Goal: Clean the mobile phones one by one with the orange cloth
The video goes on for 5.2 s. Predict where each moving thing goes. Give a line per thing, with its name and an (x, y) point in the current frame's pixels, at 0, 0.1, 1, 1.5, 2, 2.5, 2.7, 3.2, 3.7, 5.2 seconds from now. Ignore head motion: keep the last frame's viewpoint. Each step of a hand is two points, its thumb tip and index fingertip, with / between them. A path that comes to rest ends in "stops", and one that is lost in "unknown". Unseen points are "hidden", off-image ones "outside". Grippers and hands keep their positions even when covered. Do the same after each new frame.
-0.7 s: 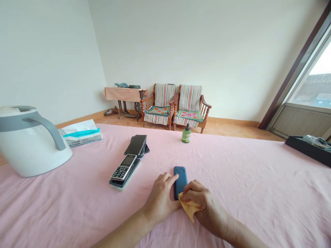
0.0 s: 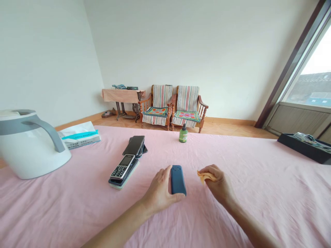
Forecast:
orange cleaning cloth: (206, 176) (209, 177) (177, 182) (196, 171) (181, 180) (185, 180) (190, 176) (186, 178) (200, 178) (204, 171)
blue keypad phone: (178, 180) (180, 180) (172, 185) (179, 171) (170, 181) (174, 183) (177, 181) (176, 183) (178, 171) (192, 179)
left hand: (184, 199)/(174, 166) (190, 197)/(176, 164) (173, 191)/(172, 183) (175, 179)/(175, 180) (176, 186)/(168, 167) (175, 190)/(169, 165) (174, 191)/(169, 166) (173, 192)/(175, 176) (173, 175)/(171, 174) (187, 178)/(189, 185)
right hand: (207, 181)/(199, 178) (210, 179)/(202, 175) (184, 180)/(173, 179) (201, 175)/(190, 166) (185, 182)/(174, 177) (191, 182)/(181, 178) (196, 180)/(185, 174) (194, 180)/(182, 175) (206, 182)/(195, 175) (210, 177)/(200, 166)

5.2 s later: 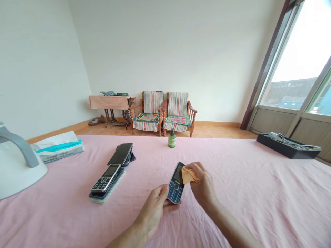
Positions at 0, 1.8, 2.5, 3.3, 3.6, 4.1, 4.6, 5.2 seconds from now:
orange cleaning cloth: (189, 175) (214, 192) (215, 192) (177, 182) (179, 187) (184, 182) (178, 185) (163, 201)
blue keypad phone: (177, 184) (213, 170) stops
silver and black keypad phone: (106, 179) (106, 179) (106, 179) (106, 179) (104, 180) (129, 182) (164, 192) (159, 194)
left hand: (171, 184)/(174, 191) (210, 175)/(209, 175) (200, 182)/(197, 172) (104, 188)/(97, 175) (105, 188)/(101, 182) (123, 189)/(125, 182) (161, 205)/(162, 189) (161, 210)/(161, 196)
right hand: (195, 180)/(184, 171) (217, 195)/(209, 185) (216, 197)/(209, 188) (181, 188)/(173, 182) (182, 193)/(175, 186) (183, 183)/(179, 179) (180, 187)/(176, 183) (170, 198)/(161, 196)

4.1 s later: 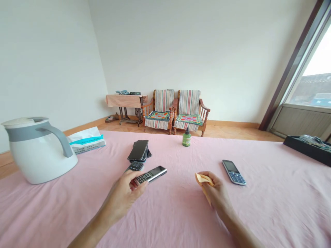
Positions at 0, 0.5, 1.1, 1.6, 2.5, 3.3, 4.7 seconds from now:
orange cleaning cloth: (204, 181) (197, 184) (183, 197) (187, 196) (183, 205) (200, 185) (199, 204)
silver and black keypad phone: (151, 176) (183, 189) (179, 191) (179, 194) (183, 187) (184, 187) (190, 197)
left hand: (146, 182)/(146, 176) (181, 202)/(181, 186) (182, 207)/(180, 193) (182, 209)/(180, 194) (180, 203)/(180, 194) (177, 198)/(178, 186) (182, 214)/(185, 202)
right hand: (202, 182)/(198, 178) (199, 186)/(195, 181) (189, 196)/(181, 193) (192, 195)/(183, 191) (186, 201)/(177, 198) (205, 190)/(196, 182) (204, 203)/(191, 197)

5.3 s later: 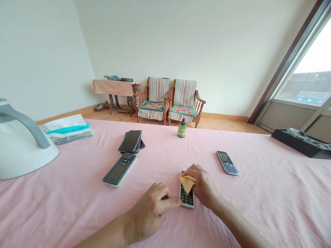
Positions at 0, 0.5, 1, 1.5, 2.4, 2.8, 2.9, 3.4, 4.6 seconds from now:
orange cleaning cloth: (188, 183) (190, 190) (188, 179) (197, 187) (192, 202) (183, 185) (185, 196) (192, 195) (190, 195)
silver and black keypad phone: (187, 194) (185, 189) (186, 181) (185, 179) (184, 178) (182, 177) (183, 175) (184, 181) (183, 180)
left hand: (164, 206)/(185, 205) (167, 204)/(186, 203) (175, 197)/(187, 193) (169, 196)/(186, 191) (172, 196)/(186, 195) stops
right hand: (193, 185)/(181, 183) (196, 190)/(184, 188) (194, 180)/(182, 177) (198, 190)/(189, 184) (193, 195)/(182, 196) (188, 183)/(178, 183) (190, 190)/(178, 190) (194, 190)/(183, 193) (195, 190)/(184, 193)

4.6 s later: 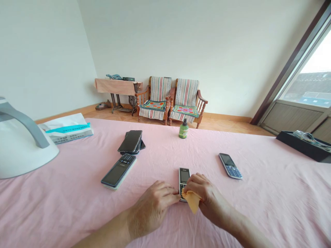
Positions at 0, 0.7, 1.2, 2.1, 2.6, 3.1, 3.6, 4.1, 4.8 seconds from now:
orange cleaning cloth: (192, 200) (198, 199) (197, 192) (189, 191) (184, 192) (190, 191) (193, 189) (185, 192) (185, 172)
right hand: (196, 194)/(185, 197) (200, 195)/(188, 196) (203, 192)/(188, 192) (197, 192)/(184, 192) (195, 191)/(182, 192) (199, 193)/(185, 190) (199, 191)/(187, 190) (195, 191)/(183, 192) (192, 174)/(182, 174)

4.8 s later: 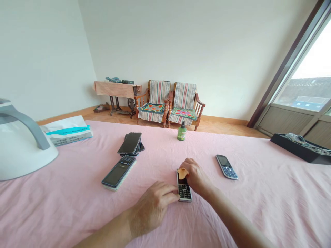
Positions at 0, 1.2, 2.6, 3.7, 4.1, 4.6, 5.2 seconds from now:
orange cleaning cloth: (183, 173) (192, 196) (193, 202) (192, 207) (192, 208) (195, 200) (205, 188)
left hand: (173, 201)/(186, 201) (173, 201)/(184, 202) (171, 200)/(184, 201) (168, 202)/(185, 199) (171, 202)/(186, 196) (174, 201)/(192, 196) (170, 200)/(189, 198)
right hand: (190, 174)/(181, 174) (199, 199)/(186, 196) (200, 203)/(190, 204) (196, 201)/(184, 204) (197, 203)/(185, 207) (202, 196)/(191, 196) (209, 194)/(202, 190)

